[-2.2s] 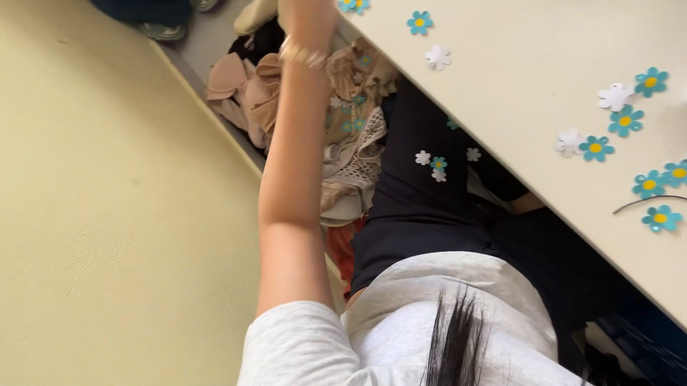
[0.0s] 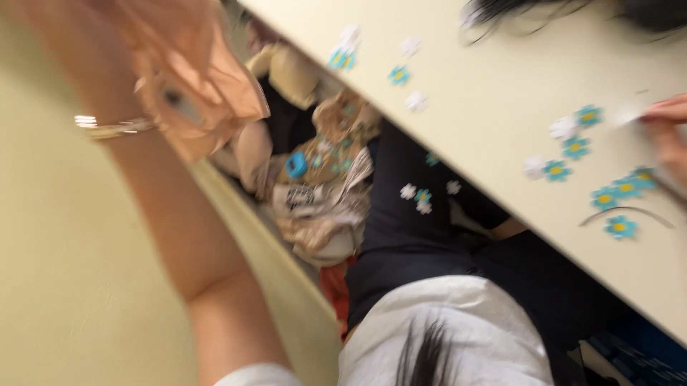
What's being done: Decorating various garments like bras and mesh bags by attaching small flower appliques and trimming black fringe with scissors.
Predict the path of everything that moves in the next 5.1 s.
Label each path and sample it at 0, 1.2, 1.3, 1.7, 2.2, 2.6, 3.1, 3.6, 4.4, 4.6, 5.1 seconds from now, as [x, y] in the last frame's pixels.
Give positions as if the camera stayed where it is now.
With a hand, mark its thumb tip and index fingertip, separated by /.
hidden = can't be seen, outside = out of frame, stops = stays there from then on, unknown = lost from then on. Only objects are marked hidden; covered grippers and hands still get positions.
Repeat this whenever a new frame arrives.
peach bra: [193, 75] outside outside outside outside outside outside outside outside stops
left hand: outside/[154, 8] outside outside outside outside outside outside outside outside [668, 71]/outside [664, 75]/outside

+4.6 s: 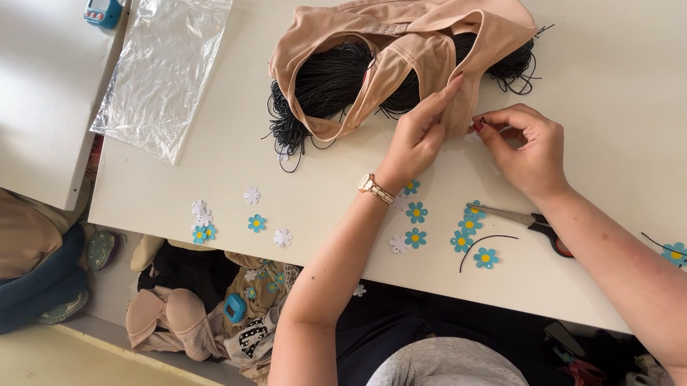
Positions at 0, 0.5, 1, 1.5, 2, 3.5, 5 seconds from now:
short black cord piece: hidden [481, 138] [474, 136] [482, 125] [490, 114] hidden hidden
left hand: [438, 125]/[460, 81] [438, 129]/[467, 84] [432, 123]/[451, 74] [430, 122]/[447, 73] [445, 122]/[453, 72] [459, 125]/[470, 126] [471, 118]/[479, 112]
right hand: [480, 124]/[477, 122] [489, 118]/[488, 116] [479, 125]/[474, 119] [468, 139]/[469, 126] [477, 126]/[487, 112] [514, 105]/[516, 106] [477, 123]/[484, 107]

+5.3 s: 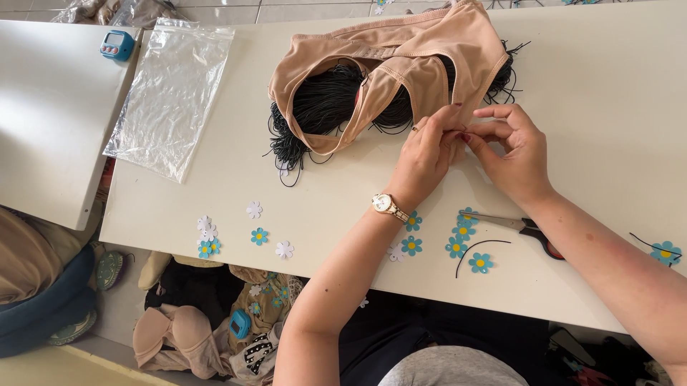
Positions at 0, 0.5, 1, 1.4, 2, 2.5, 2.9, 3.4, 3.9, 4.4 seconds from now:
left hand: [454, 129]/[456, 111] [453, 129]/[444, 122] [458, 132]/[452, 126] [463, 135]/[460, 128] [466, 140]/[453, 117] [469, 145]/[466, 118] [457, 143]/[456, 115] [460, 146]/[451, 115] [449, 142]/[455, 120] [453, 136]/[451, 119]
right hand: [465, 134]/[475, 116] [460, 133]/[465, 131] [465, 135]/[466, 132] [461, 139]/[459, 137] [466, 145]/[469, 141] [478, 134]/[482, 131] [473, 138]/[475, 139] [472, 137]/[470, 137] [478, 129]/[477, 133] [475, 136]/[470, 147]

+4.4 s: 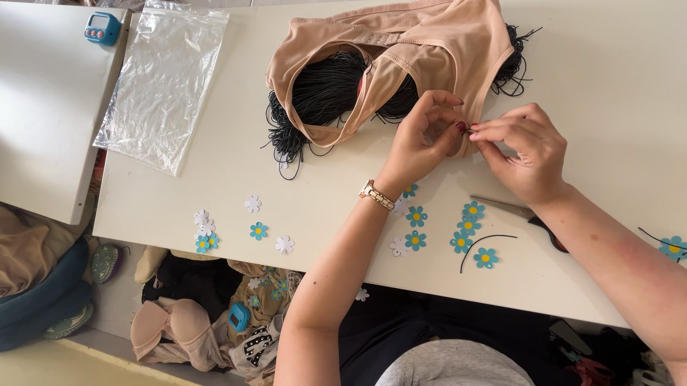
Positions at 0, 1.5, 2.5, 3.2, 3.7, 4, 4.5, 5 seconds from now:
peach bra: [400, 51] [399, 51] [396, 55] outside outside outside outside outside
blue flower applique with white back: hidden hidden [463, 130] outside [575, 82] [602, 131] outside outside
short black cord piece: [468, 129] [458, 123] [474, 130] outside [542, 89] [578, 130] [673, 181] [680, 184]
left hand: [459, 127]/[457, 108] [430, 119]/[430, 116] [527, 28]/outside outside outside outside [464, 114]/[463, 88] [378, 179]/[377, 165]
right hand: [481, 126]/[476, 138] [475, 122]/[479, 127] [524, 95]/[535, 75] [526, 89]/[539, 67] outside/[650, 21] outside outside [430, 167]/[431, 156]

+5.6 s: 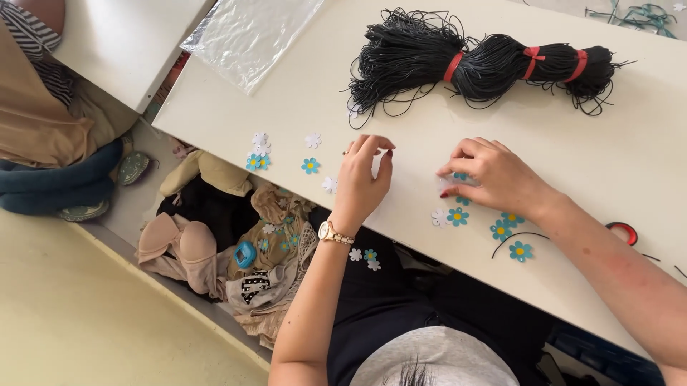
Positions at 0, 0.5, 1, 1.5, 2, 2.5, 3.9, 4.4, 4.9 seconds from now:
black and red scissors: [614, 231] [614, 231] [614, 231] [587, 226] [581, 236] [600, 216] [518, 115] stops
white flower applique: [445, 179] [486, 154] [503, 165] stops
left hand: [388, 155]/[390, 149] [440, 135]/[444, 125] [465, 109]/[470, 111] [482, 116]/[471, 120] [466, 101]/[462, 105] [463, 100]/[462, 105] [458, 92]/[458, 92] [459, 90]/[454, 92] [453, 90]/[458, 91]
right hand: [440, 191]/[442, 172] [485, 157]/[492, 150] [605, 230]/[619, 222] [592, 253]/[610, 235] [614, 252]/[598, 223] [618, 238]/[623, 223] [507, 119]/[495, 136] [510, 128]/[497, 138] [507, 133]/[494, 138]

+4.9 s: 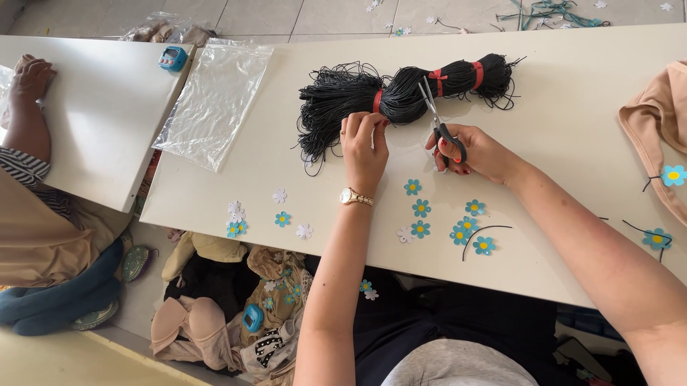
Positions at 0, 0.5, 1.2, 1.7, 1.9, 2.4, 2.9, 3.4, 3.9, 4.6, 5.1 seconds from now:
black and red scissors: [438, 125] [439, 127] [433, 134] [434, 130] [430, 133] [427, 139] [428, 134] [429, 132] [428, 134] [427, 137] [472, 107]
left hand: [381, 119]/[384, 119] [381, 118]/[380, 123] [380, 120]/[383, 124] [374, 117]/[374, 120] [376, 118]/[369, 120] [377, 118]/[359, 119] [378, 118]/[361, 118] [376, 118]/[360, 118] [377, 117]/[361, 119] [374, 117]/[358, 120] [370, 112]/[374, 109]
right hand: [436, 142]/[431, 148] [435, 144]/[431, 149] [429, 152]/[426, 156] [429, 142]/[425, 152] [425, 148]/[424, 154] [424, 154]/[421, 158] [422, 151]/[421, 156] [421, 148]/[423, 155] [420, 150]/[426, 159] [416, 158]/[428, 163] [448, 126]/[446, 125]

